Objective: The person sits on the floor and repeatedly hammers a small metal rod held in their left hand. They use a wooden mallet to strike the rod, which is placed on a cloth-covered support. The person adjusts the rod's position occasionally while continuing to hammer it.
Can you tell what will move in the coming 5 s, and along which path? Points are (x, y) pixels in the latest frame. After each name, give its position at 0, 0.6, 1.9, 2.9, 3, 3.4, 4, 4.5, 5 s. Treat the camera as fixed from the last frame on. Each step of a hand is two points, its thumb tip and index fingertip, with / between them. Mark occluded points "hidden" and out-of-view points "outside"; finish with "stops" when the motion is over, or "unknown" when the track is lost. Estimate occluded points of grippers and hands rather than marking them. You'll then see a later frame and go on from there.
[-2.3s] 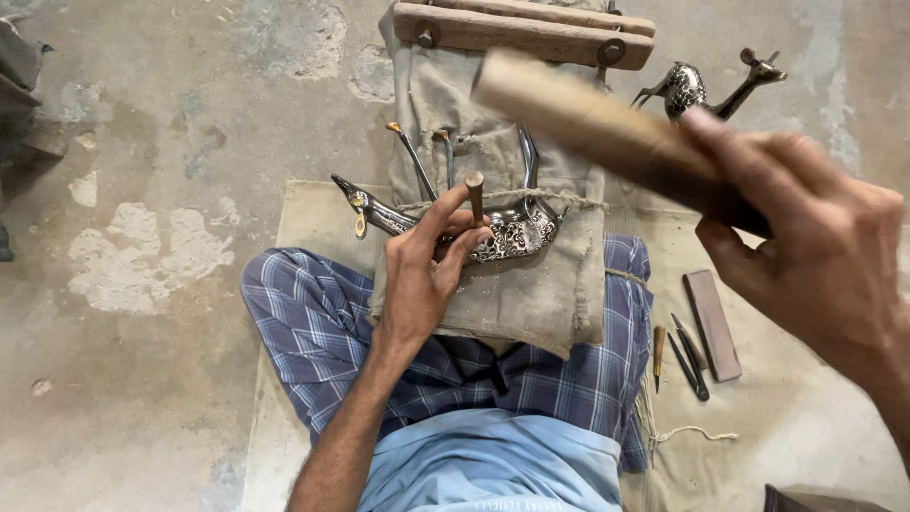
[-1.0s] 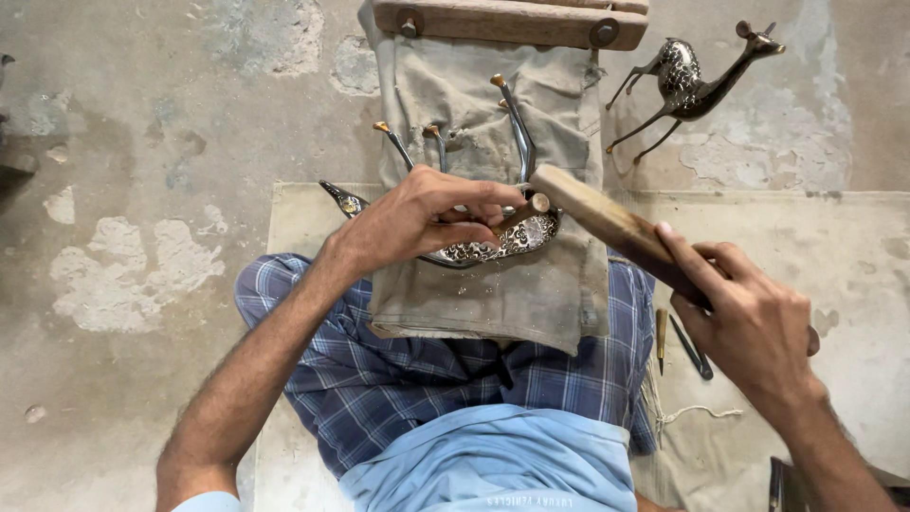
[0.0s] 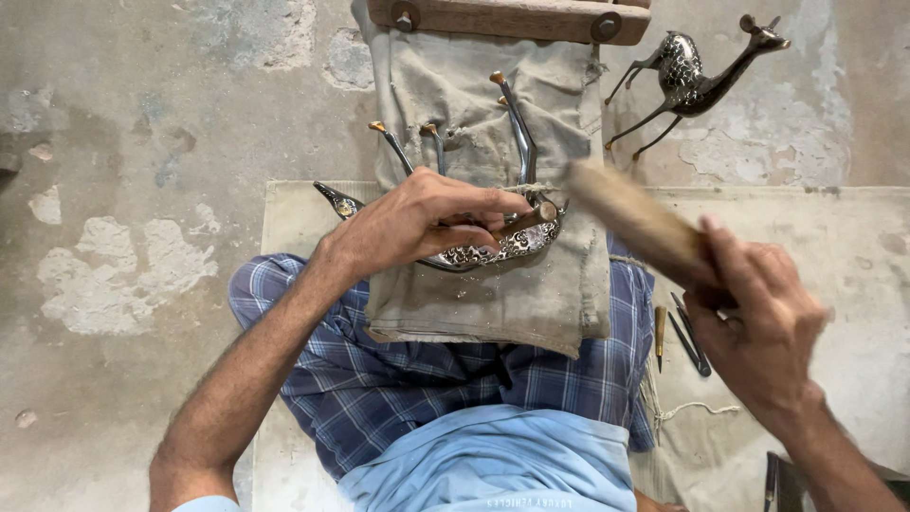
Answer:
wooden mallet stick: (682, 253) (664, 261) (651, 271) (663, 260) (665, 256) (687, 194) (690, 145) (676, 118) (677, 111)
small metal punch rod: (526, 220) (526, 229) (527, 237) (502, 192) (473, 176) (468, 188) (454, 183) stops
left hand: (490, 243)/(531, 207) (493, 246)/(536, 214) (496, 250)/(542, 230) (485, 220)/(504, 165) (482, 220)/(473, 157) (480, 225)/(463, 166) (470, 217)/(448, 166) (474, 216)/(445, 164) (476, 216)/(449, 157)
right hand: (690, 279)/(714, 227) (679, 293)/(697, 245) (672, 293)/(698, 251) (673, 296)/(667, 228) (676, 294)/(672, 219) (701, 221)/(670, 158) (721, 171)/(666, 106) (709, 157)/(663, 79) (710, 159)/(667, 63)

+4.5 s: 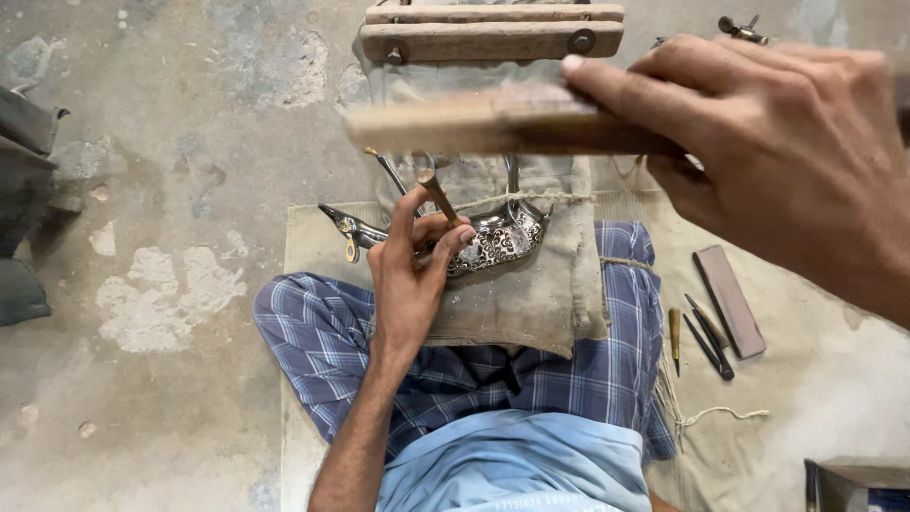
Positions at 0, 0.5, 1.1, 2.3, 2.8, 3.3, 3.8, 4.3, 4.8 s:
wooden mallet stick: (611, 124) (614, 118) (615, 117) (628, 120) (753, 172) (634, 290) (647, 270) (642, 285) (710, 255)
small metal punch rod: (441, 199) (443, 195) (448, 193) (458, 200) (530, 236) (529, 253) (529, 219) (526, 230) (534, 235)
left hand: (464, 228)/(435, 185) (466, 228)/(437, 179) (466, 227)/(442, 181) (471, 230)/(452, 178) (502, 251)/(539, 231) (496, 251)/(540, 241) (504, 246)/(535, 208) (504, 249)/(535, 217) (506, 253)/(539, 227)
right hand: (650, 154)/(592, 93) (652, 156)/(595, 81) (658, 158)/(601, 93) (669, 201)/(670, 128) (655, 272)/(680, 258) (648, 316)/(664, 292) (650, 317)/(674, 257) (652, 320)/(650, 252) (685, 287)/(728, 228)

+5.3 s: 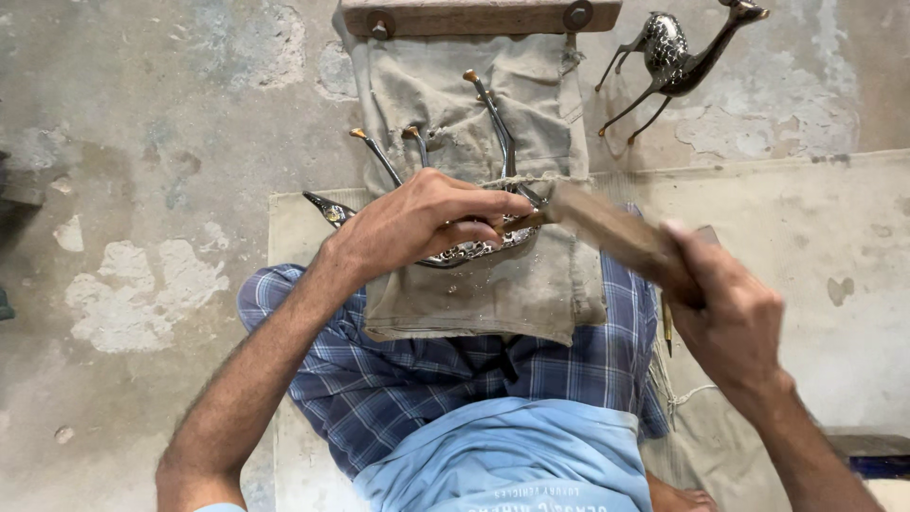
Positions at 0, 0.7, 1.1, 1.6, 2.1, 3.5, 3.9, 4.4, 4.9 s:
wooden mallet stick: (648, 256) (640, 256) (680, 256) (642, 255) (651, 252) (656, 87) (687, 133) (695, 113) (692, 116)
small metal punch rod: (526, 222) (527, 222) (536, 222) (532, 223) (531, 228) (486, 190) (486, 187) (473, 180) (474, 175)
left hand: (496, 241)/(531, 212) (495, 243)/(532, 214) (498, 242)/(534, 216) (499, 243)/(538, 220) (496, 245)/(533, 222) (494, 231)/(482, 177) (499, 226)/(482, 176) (489, 218)/(469, 172) (491, 214)/(470, 169)
right hand: (670, 281)/(676, 232) (659, 288)/(675, 240) (658, 287)/(683, 241) (661, 289)/(675, 247) (671, 281)/(688, 242) (702, 166)/(705, 50) (692, 145)/(668, 83) (716, 141)/(687, 72) (715, 148)/(673, 90)

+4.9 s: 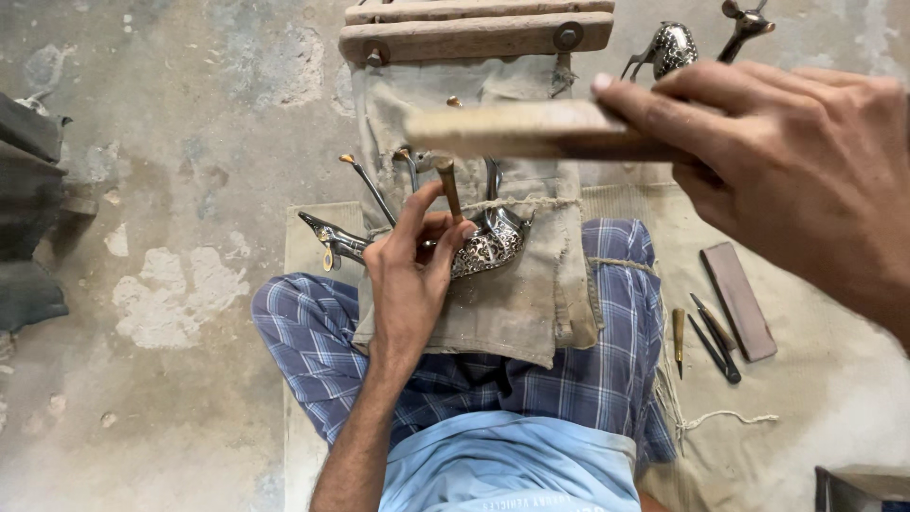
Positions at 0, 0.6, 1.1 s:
right hand: (675, 163)/(623, 109) (664, 182)/(620, 110) (673, 168)/(607, 105)

